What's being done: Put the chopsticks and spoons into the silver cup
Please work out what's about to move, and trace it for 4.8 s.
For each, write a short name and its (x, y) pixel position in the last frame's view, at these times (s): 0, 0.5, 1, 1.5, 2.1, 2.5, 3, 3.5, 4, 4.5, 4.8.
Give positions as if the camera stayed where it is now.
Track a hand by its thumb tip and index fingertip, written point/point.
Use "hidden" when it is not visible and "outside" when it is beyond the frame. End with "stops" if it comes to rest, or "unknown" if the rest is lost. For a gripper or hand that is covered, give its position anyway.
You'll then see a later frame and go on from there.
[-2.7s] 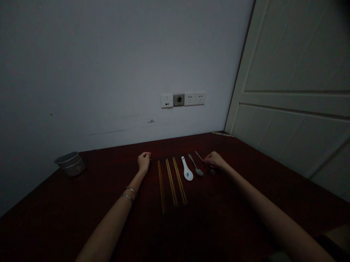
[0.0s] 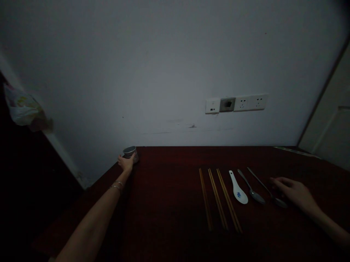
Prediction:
silver cup: (131, 155) (131, 154) (143, 151) (156, 147) (183, 165) (186, 170) (187, 174) stops

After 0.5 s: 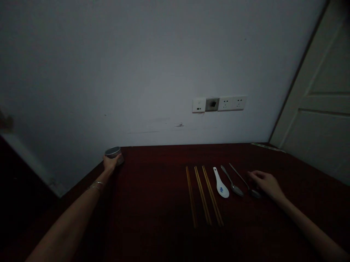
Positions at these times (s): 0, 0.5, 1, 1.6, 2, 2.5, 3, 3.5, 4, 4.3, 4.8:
silver cup: (114, 156) (128, 152) (142, 148) (169, 165) (172, 170) (173, 174) stops

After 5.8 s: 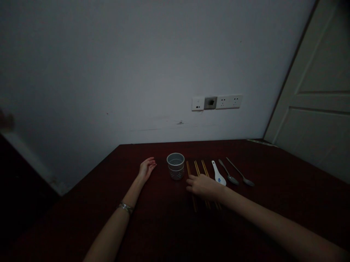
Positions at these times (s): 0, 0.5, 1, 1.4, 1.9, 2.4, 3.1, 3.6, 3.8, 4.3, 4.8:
pair of brown wooden chopsticks: (191, 186) (192, 185) (196, 183) (212, 150) (197, 145) (189, 154) (182, 156) (179, 159) (179, 159) (179, 160) (178, 156)
left hand: (152, 164)/(153, 158) (152, 164)/(153, 158) (152, 164)/(153, 158) (140, 143)/(139, 139) (187, 114)/(192, 109) (191, 120)/(192, 126) (185, 126)/(186, 127) (181, 133)/(183, 133) (180, 133)/(181, 136) (181, 134)/(181, 138) (178, 132)/(179, 137)
right hand: (193, 190)/(192, 191) (194, 192)/(195, 193) (201, 189)/(193, 189) (210, 154)/(202, 152) (196, 128)/(189, 129) (187, 140)/(186, 144) (179, 147)/(181, 152) (175, 151)/(178, 155) (174, 151)/(177, 156) (174, 153)/(178, 157) (179, 145)/(174, 146)

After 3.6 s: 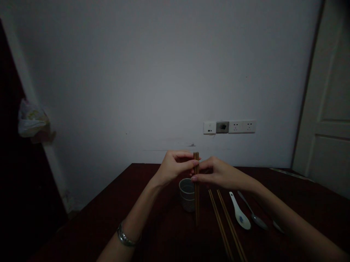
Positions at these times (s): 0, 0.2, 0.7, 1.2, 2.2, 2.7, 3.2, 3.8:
pair of brown wooden chopsticks: (197, 189) (197, 189) (197, 190) (195, 186) (194, 181) (193, 148) (189, 161) (188, 170)
left hand: (199, 163)/(201, 163) (199, 164)/(199, 165) (199, 165)/(198, 168) (196, 162)/(197, 166) (193, 154)/(195, 154) (170, 152)/(173, 154) (167, 166)/(170, 170) (167, 176)/(170, 181)
right hand: (193, 180)/(196, 185) (193, 181)/(195, 186) (192, 182)/(195, 187) (197, 174)/(192, 175) (190, 166)/(189, 167) (192, 134)/(192, 135) (188, 146)/(189, 148) (187, 156)/(188, 157)

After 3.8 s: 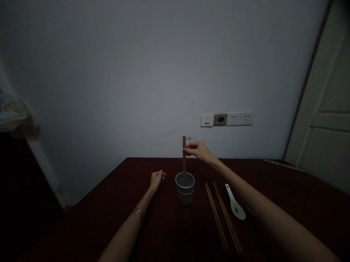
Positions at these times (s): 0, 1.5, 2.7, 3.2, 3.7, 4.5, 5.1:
pair of brown wooden chopsticks: (184, 164) (182, 171) stops
left hand: (163, 170)/(166, 175) (163, 170)/(166, 176) (163, 171)/(166, 177) (162, 170)/(166, 177) (154, 158)/(157, 162) (221, 230)/(228, 227) unknown
right hand: (183, 150)/(184, 150) (181, 159)/(181, 159) (180, 159)/(181, 159) (184, 161)/(184, 157) (214, 161)/(211, 158) (241, 183)/(235, 180) (238, 197)/(233, 195)

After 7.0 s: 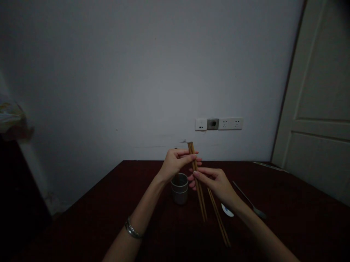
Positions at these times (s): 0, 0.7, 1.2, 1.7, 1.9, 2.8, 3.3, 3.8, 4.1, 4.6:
pair of light wooden chopsticks: (197, 182) (196, 183) (195, 185) (196, 191) (196, 193) (197, 195) (198, 199) (193, 192) stops
left hand: (196, 157)/(198, 153) (197, 166)/(200, 165) (197, 170)/(200, 170) (199, 171)/(201, 171) (198, 170)/(201, 171) (202, 178)/(206, 181) (203, 179)/(206, 182) (196, 169)/(199, 171) (194, 165)/(196, 168) (192, 163)/(194, 168)
right hand: (195, 173)/(187, 172) (194, 179)/(188, 182) (194, 183)/(189, 186) (195, 188)/(188, 189) (195, 189)/(188, 189) (206, 171)/(201, 161) (201, 169)/(195, 165) (205, 168)/(198, 163) (194, 181)/(187, 176) (189, 178)/(187, 177)

